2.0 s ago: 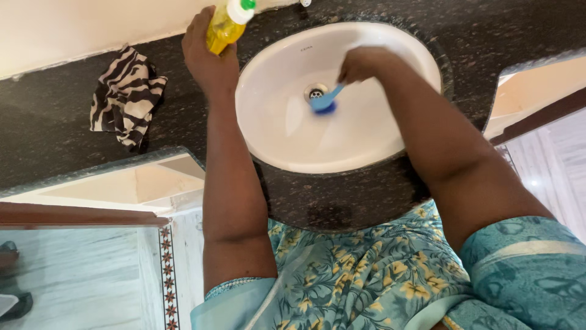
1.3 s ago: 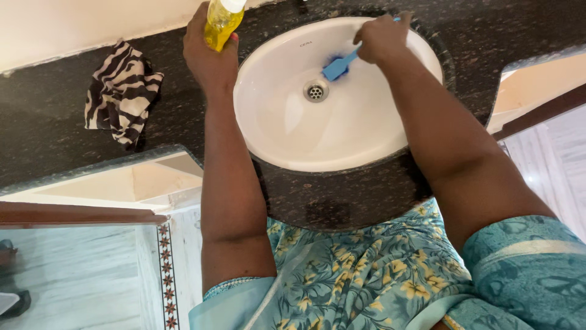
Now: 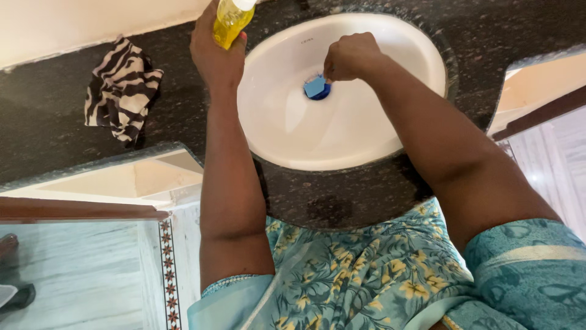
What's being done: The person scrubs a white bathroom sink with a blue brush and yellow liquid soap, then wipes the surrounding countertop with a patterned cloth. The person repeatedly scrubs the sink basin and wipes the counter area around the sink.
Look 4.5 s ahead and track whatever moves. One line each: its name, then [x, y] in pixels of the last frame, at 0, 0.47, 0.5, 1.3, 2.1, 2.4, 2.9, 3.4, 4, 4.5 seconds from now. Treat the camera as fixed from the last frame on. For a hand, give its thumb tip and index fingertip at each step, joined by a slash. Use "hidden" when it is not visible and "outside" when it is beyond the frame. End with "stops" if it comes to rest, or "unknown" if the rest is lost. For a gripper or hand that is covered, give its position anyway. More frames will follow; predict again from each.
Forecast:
yellow liquid soap bottle: [233, 21] [234, 22] [234, 22] [236, 23] [239, 21] [241, 21] [246, 22] [247, 23] [289, 45] [287, 40]
blue scrub brush: [323, 82] [294, 83] [304, 72] [352, 62] [308, 75] [325, 110] [313, 104] [337, 63] [336, 66] [341, 61]
left hand: [241, 36]/[217, 3] [242, 38]/[218, 2] [243, 38]/[218, 2] [243, 38]/[220, 5] [245, 38]/[223, 2] [248, 38]/[226, 2] [250, 43]/[229, 8] [250, 43]/[233, 8] [271, 50]/[292, 25] [275, 42]/[293, 26]
right hand: [332, 83]/[330, 76] [315, 89]/[303, 84] [319, 85]/[307, 77] [360, 58]/[361, 52] [326, 74]/[310, 66] [340, 91]/[333, 90] [332, 90]/[321, 88] [352, 62]/[341, 57] [352, 64]/[339, 58] [355, 61]/[345, 53]

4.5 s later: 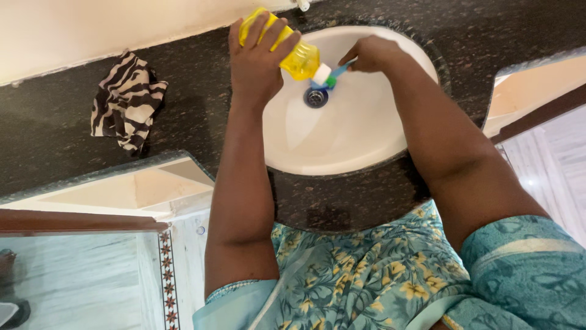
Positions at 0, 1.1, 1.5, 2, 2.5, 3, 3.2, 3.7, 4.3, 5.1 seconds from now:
yellow liquid soap bottle: [287, 50] [205, 28] [191, 32] [173, 45] stops
blue scrub brush: [339, 71] [362, 74] [349, 70] [353, 71] [343, 79] [350, 47] [364, 49] [361, 131] [432, 77] [466, 77]
zebra-patterned cloth: [127, 102] [127, 102] [127, 102] [127, 102] [119, 97] [215, 157] [297, 205] [340, 227] [310, 189] [407, 113]
left hand: [275, 53]/[293, 37] [226, 43]/[194, 30] [215, 50]/[170, 34] [144, 50]/[105, 56] [141, 85]/[118, 78] [239, 149]/[223, 127] [325, 203]/[317, 173] [354, 219]/[348, 186] [339, 194]/[333, 164] [417, 116]/[424, 87]
right hand: [353, 71]/[342, 63] [381, 71]/[380, 69] [360, 73]/[354, 69] [373, 68]/[365, 60] [362, 77]/[356, 70] [373, 44]/[371, 32] [390, 68]/[390, 50] [388, 140]/[375, 133] [453, 112]/[445, 94] [470, 122]/[464, 104]

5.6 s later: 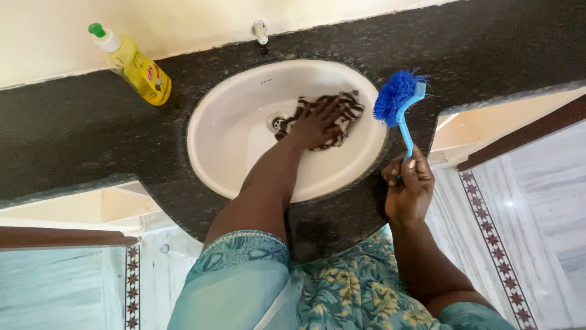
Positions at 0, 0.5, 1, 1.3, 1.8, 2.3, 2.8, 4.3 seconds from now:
blue scrub brush: [401, 116] [380, 112] [369, 113] [350, 117] [358, 118] [365, 117] [354, 106] [347, 127]
zebra-patterned cloth: [322, 120] [243, 139] [302, 203] [188, 183] [103, 111] [91, 99] [178, 146] [139, 107]
left hand: [341, 131]/[343, 109] [267, 153]/[248, 129] [309, 223]/[308, 192] [207, 191]/[189, 169] [119, 110]/[97, 100] [106, 92]/[88, 83] [197, 158]/[176, 136] [150, 102]/[122, 93]
right hand: [412, 157]/[405, 141] [395, 157]/[393, 140] [386, 154]/[385, 138] [375, 147]/[373, 134] [383, 145]/[380, 133] [393, 146]/[390, 133] [380, 136]/[378, 126] [375, 149]/[376, 135]

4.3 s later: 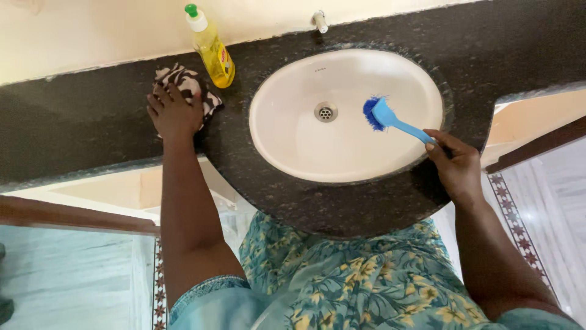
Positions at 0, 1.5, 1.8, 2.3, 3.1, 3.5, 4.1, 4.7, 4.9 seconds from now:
blue scrub brush: [398, 124] [398, 124] [406, 128] [393, 141] [327, 111] [339, 101] [342, 98] [344, 106] [340, 106]
zebra-patterned cloth: [185, 97] [259, 164] [340, 217] [272, 191] [201, 103] [191, 91] [297, 184] [264, 168] [226, 129]
left hand: [197, 93]/[168, 84] [263, 174]/[266, 155] [364, 232]/[359, 199] [284, 182]/[252, 156] [208, 93]/[179, 85] [199, 85]/[181, 73] [317, 177]/[307, 155] [277, 162]/[250, 137] [242, 124]/[215, 106]
right hand: [427, 146]/[427, 132] [428, 145]/[427, 133] [433, 150]/[432, 137] [418, 156]/[420, 140] [340, 108]/[333, 105] [354, 97]/[346, 94] [353, 94]/[349, 90] [353, 101]/[349, 97] [351, 101]/[346, 96]

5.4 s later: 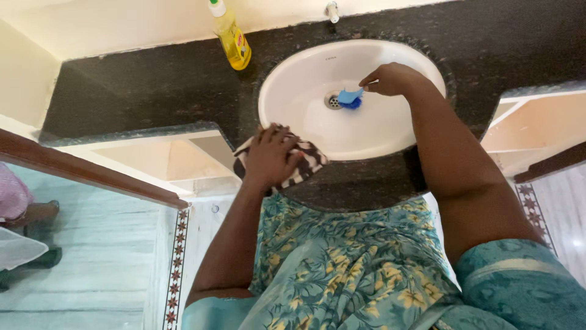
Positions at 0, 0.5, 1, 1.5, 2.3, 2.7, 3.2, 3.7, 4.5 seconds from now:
blue scrub brush: [358, 94] [359, 97] [355, 94] [367, 78] [376, 86] [376, 141] [386, 135] [372, 136] [427, 98]
zebra-patterned cloth: [283, 159] [328, 180] [328, 180] [328, 180] [328, 179] [262, 156] [207, 94] [199, 101] [378, 187]
left hand: [299, 153]/[296, 139] [377, 234]/[387, 174] outside [402, 328]/[453, 292] [367, 188]/[368, 154] [282, 151]/[276, 132] [217, 83]/[210, 68] [209, 92]/[195, 77] [406, 212]/[430, 191]
right hand: [367, 90]/[363, 85] [367, 91]/[363, 88] [365, 90]/[361, 85] [378, 81]/[369, 76] [400, 81]/[384, 77] [398, 138]/[390, 128] [413, 150]/[405, 133] [390, 143]/[383, 129] [444, 111]/[441, 95]

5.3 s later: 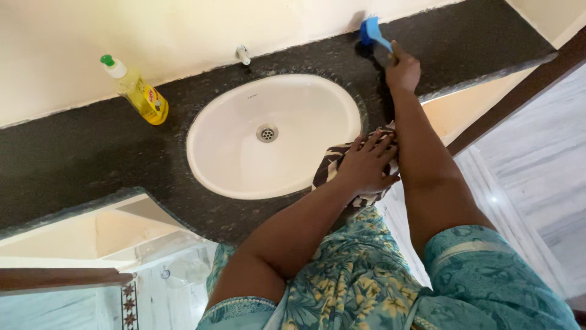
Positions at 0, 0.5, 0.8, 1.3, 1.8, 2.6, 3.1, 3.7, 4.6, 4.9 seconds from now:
blue scrub brush: [379, 39] [377, 49] [388, 54] [386, 57] [381, 57] [372, 53] [410, 79] stops
zebra-patterned cloth: [357, 169] [352, 171] [328, 203] [257, 222] [327, 192] [350, 159] [303, 213] [240, 200] [226, 195] [277, 242]
left hand: [398, 178]/[396, 145] [389, 188]/[395, 151] [363, 221]/[366, 183] [288, 231]/[277, 200] [361, 215]/[359, 170] [397, 170]/[381, 127] [347, 240]/[335, 214] [236, 202]/[231, 186] [218, 195]/[196, 170] [291, 235]/[269, 205]
right hand: [392, 54]/[394, 41] [392, 70]/[390, 52] [392, 78]/[386, 67] [395, 82]/[386, 70] [376, 87]/[378, 78] [363, 86]/[363, 77] [321, 211]/[309, 185] [211, 203]/[188, 191] [204, 197]/[195, 168] [283, 238]/[270, 203]

